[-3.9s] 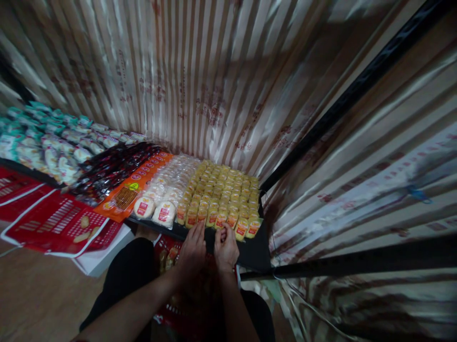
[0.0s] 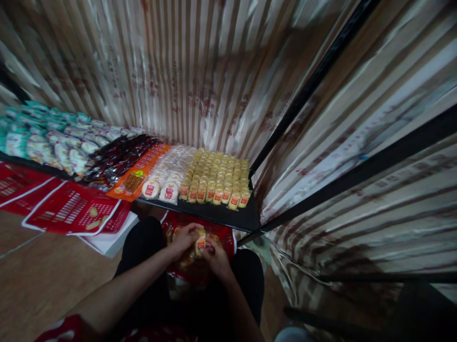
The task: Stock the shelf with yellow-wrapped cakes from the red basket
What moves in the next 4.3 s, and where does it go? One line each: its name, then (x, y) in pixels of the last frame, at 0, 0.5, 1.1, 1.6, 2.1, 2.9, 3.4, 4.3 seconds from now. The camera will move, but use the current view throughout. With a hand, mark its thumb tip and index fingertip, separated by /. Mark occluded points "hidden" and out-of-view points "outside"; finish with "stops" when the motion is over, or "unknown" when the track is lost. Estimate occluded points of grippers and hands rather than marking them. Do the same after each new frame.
yellow-wrapped cake: (201, 241) (222, 220) (226, 201) (236, 196) (261, 164) (258, 168) (256, 169) (252, 171)
left hand: (200, 236)/(202, 230) (211, 224)/(213, 217) (219, 218)/(228, 210) (235, 198)/(234, 188) (259, 166)/(258, 160) (259, 170)/(257, 164) unknown
right hand: (201, 248)/(200, 239) (223, 226)/(224, 219) (228, 206)/(231, 201) (237, 203)/(240, 198) (261, 183)/(265, 177) (259, 187)/(256, 186) (258, 188)/(253, 187) (261, 203)/(261, 199)

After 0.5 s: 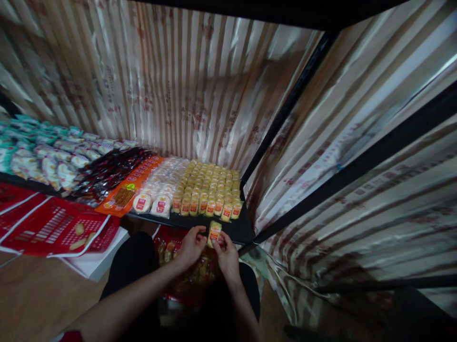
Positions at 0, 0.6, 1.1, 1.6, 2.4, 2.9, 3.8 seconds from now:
yellow-wrapped cake: (214, 233) (218, 213) (227, 207) (250, 175) (248, 179) (246, 180) (243, 182)
left hand: (203, 238)/(206, 229) (211, 231)/(220, 222) (226, 210)/(226, 199) (249, 177)/(248, 171) (249, 180)/(247, 175) unknown
right hand: (215, 239)/(216, 231) (220, 218)/(223, 213) (228, 215)/(232, 209) (251, 194)/(254, 187) (249, 198)/(247, 197) (249, 198)/(244, 198) (251, 214)/(251, 209)

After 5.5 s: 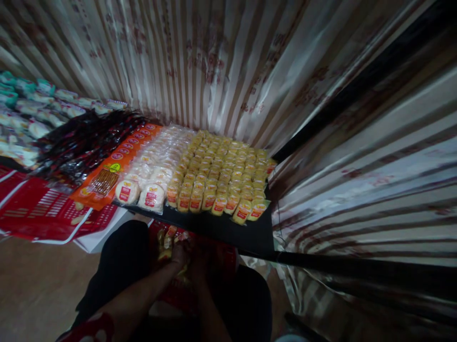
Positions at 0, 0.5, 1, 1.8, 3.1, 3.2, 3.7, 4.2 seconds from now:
yellow-wrapped cake: hidden hidden (206, 253) (282, 193) (279, 173) (278, 174) hidden hidden
left hand: (185, 250)/(189, 249) (186, 256)/(192, 249) (199, 255)/(207, 243) (282, 191)/(291, 183) (279, 166)/(277, 169) (279, 164)/(276, 168) (279, 164)/(277, 167) (288, 178)/(285, 179)

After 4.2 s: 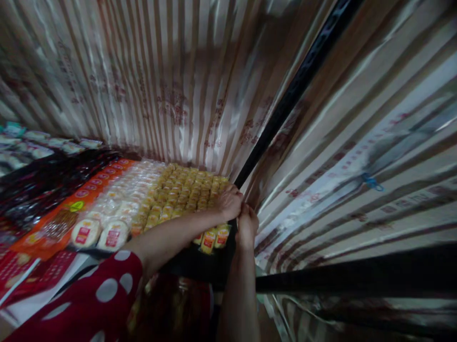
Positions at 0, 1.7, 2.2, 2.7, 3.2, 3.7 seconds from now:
yellow-wrapped cake: hidden hidden (145, 312) (166, 299) (215, 230) (241, 195)

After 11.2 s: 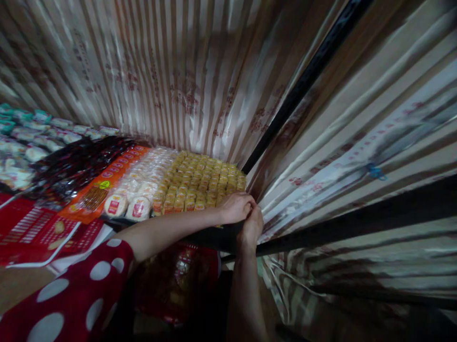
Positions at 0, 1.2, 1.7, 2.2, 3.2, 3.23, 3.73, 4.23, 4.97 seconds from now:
yellow-wrapped cake: hidden hidden hidden (179, 264) (242, 199) (244, 197) (248, 190) hidden hidden
right hand: (256, 206)/(248, 201) (161, 274)/(162, 273) (168, 271)/(167, 271) (184, 266)/(184, 263) (244, 216)/(252, 208) (246, 215)/(253, 207) (247, 214)/(244, 208) unknown

